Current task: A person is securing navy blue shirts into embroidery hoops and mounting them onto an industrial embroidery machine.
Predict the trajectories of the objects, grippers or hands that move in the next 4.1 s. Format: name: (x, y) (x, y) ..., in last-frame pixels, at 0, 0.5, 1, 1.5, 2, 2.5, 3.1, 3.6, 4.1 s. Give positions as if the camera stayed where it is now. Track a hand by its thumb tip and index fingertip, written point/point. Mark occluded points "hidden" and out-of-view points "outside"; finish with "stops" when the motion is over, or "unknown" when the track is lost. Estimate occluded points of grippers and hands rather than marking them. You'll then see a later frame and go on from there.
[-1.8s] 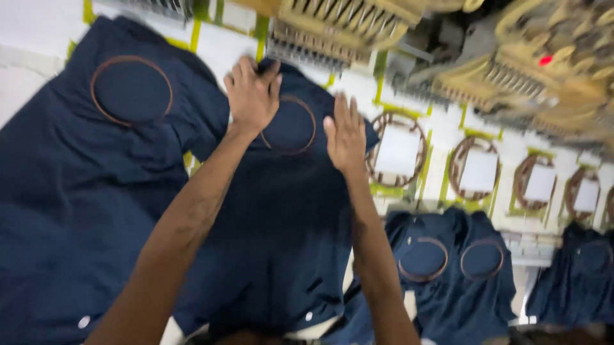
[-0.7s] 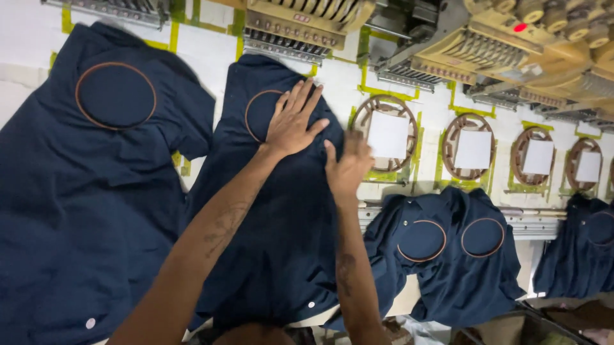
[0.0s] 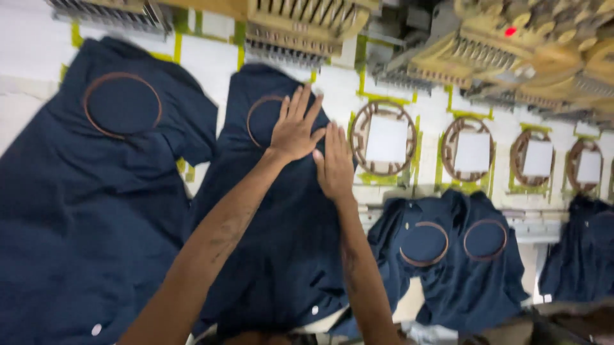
navy blue shirt with embroidery hoop: (275, 201) (273, 204) (271, 195) (268, 201) (265, 202) (262, 214) stops
navy blue shirt with embroidery hoop: (398, 257) (398, 257) (398, 257) (398, 257) (398, 257) (397, 274) outside outside outside
navy blue shirt with embroidery hoop: (477, 261) (477, 261) (477, 261) (477, 261) (477, 261) (477, 261) (477, 261) (472, 265) (518, 267)
left hand: (324, 130)/(322, 96) (334, 139)/(326, 102) (346, 182)/(341, 164) (282, 150)/(245, 107) (282, 167)/(248, 111) (329, 279)/(331, 253) outside/(470, 343) outside outside/(474, 333)
right hand: (313, 151)/(328, 126) (318, 166)/(337, 154) (357, 144)/(354, 125) (292, 129)/(303, 98) (290, 158)/(318, 126) (427, 225)/(440, 221) outside (467, 270)/(495, 263) (518, 266)/(543, 257)

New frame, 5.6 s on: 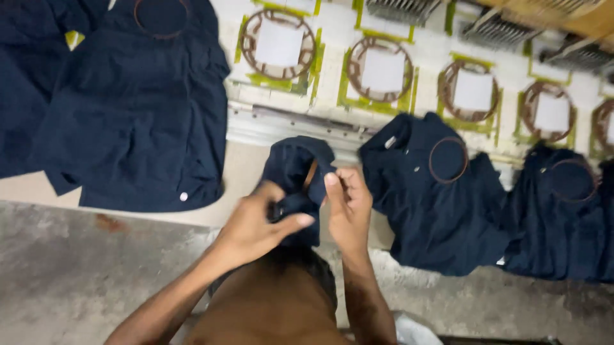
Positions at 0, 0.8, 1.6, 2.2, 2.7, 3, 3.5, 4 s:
navy blue shirt with embroidery hoop: (297, 192) (300, 212) (294, 189) (320, 181) (319, 246) (307, 232) (306, 231) (225, 111)
left hand: (301, 220)/(285, 210) (287, 228)/(292, 211) (289, 165)/(273, 173) (303, 178)/(295, 169) (302, 277)/(272, 264) (228, 223)/(280, 163) (256, 205)/(271, 168) (154, 81)/(187, 61)
right hand: (333, 174)/(328, 184) (330, 197)/(327, 207) (324, 197)/(323, 181) (342, 187)/(356, 161) (372, 158)/(366, 135) (346, 243)/(357, 212) (396, 218)/(391, 174) (327, 125)/(314, 126)

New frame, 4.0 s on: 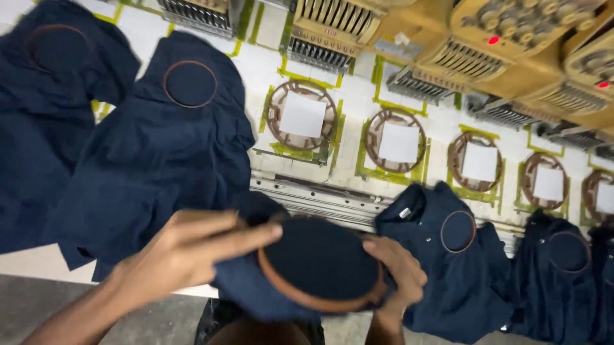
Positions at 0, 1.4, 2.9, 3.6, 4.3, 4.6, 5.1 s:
navy blue shirt with embroidery hoop: (302, 264) (287, 167) (287, 176) (304, 193) (297, 213) (304, 215) (303, 212)
left hand: (237, 234)/(277, 226) (284, 101)/(279, 107) (301, 270)/(291, 233) (257, 257)/(268, 242) (176, 223)/(191, 233) (211, 259)/(214, 238) (166, 226)/(199, 186)
right hand: (381, 251)/(367, 248) (333, 121)/(335, 105) (384, 107)/(378, 110) (318, 244)/(327, 233) (361, 288)/(376, 256) (426, 248)/(425, 244) (453, 238)/(453, 218)

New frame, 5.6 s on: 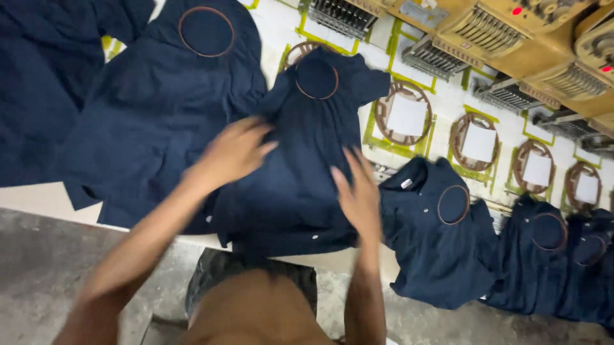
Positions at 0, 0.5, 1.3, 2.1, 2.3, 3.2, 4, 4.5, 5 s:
navy blue shirt with embroidery hoop: (297, 163) (301, 166) (294, 154) (308, 147) (307, 144) (306, 147) (302, 143) (300, 131) (302, 143)
left hand: (275, 146)/(271, 127) (310, 89)/(311, 76) (302, 67)/(299, 39) (314, 36)/(294, 31) (316, 25)/(296, 30) (359, 81)/(352, 60) (366, 80)/(358, 49) (338, 118)/(333, 98) (317, 113)/(287, 57)
right hand: (335, 172)/(344, 149) (317, 68)/(319, 45) (297, 32)/(295, 28) (344, 53)/(352, 60) (344, 49)/(356, 68) (369, 84)/(378, 85) (331, 120)/(346, 103) (335, 88)/(354, 65) (350, 98)/(356, 100)

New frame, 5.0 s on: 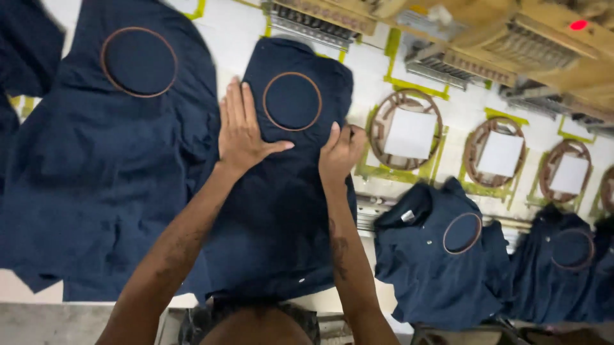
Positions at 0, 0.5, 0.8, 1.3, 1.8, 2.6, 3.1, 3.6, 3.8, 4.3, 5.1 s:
navy blue shirt with embroidery hoop: (280, 177) (281, 179) (280, 175) (281, 180) (280, 192) (325, 253) stops
navy blue shirt with embroidery hoop: (446, 254) (446, 254) (446, 254) (446, 254) (446, 254) (448, 277) (508, 337) outside (492, 340) (486, 342) (481, 329)
left hand: (293, 151)/(246, 85) (292, 148)/(245, 82) (293, 146)/(244, 83) (291, 161)/(252, 94) (283, 126)/(260, 84) (407, 262)/(415, 243) (484, 308)/(476, 312) (487, 338)/outside outside/(455, 340) (458, 336)/outside (449, 314)/(425, 288)
right hand: (335, 124)/(344, 122) (346, 114)/(359, 97) (319, 106)/(340, 80) (305, 132)/(335, 107) (297, 131)/(318, 105) (486, 230)/(487, 225) (514, 332)/(531, 330) (509, 336)/(504, 342) (500, 327)/(495, 325) (471, 334)/(468, 338) (476, 326)/(470, 324)

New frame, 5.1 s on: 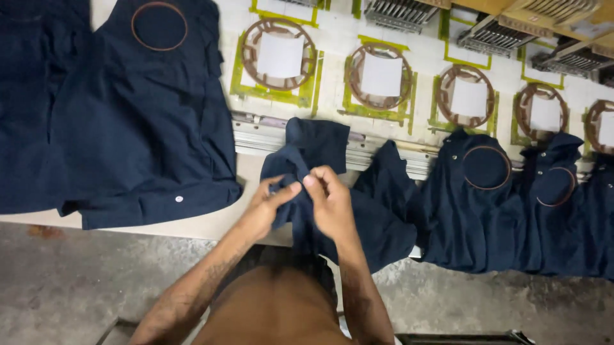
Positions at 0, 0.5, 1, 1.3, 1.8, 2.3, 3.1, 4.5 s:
navy blue shirt with embroidery hoop: (331, 196) (332, 203) (323, 204) (331, 211) (321, 215) (319, 239) (289, 221) (262, 113)
left hand: (298, 185)/(288, 177) (286, 228)/(288, 215) (287, 206)/(292, 196) (307, 216)/(304, 200) (280, 216)/(278, 218) (200, 248)/(259, 180) (110, 243)/(201, 182) (250, 32)/(249, 33)
right hand: (308, 177)/(308, 181) (330, 182)/(327, 187) (314, 203)/(320, 199) (340, 218)/(335, 204) (347, 241)/(342, 249) (396, 254)/(378, 213) (407, 213)/(383, 192) (298, 50)/(302, 29)

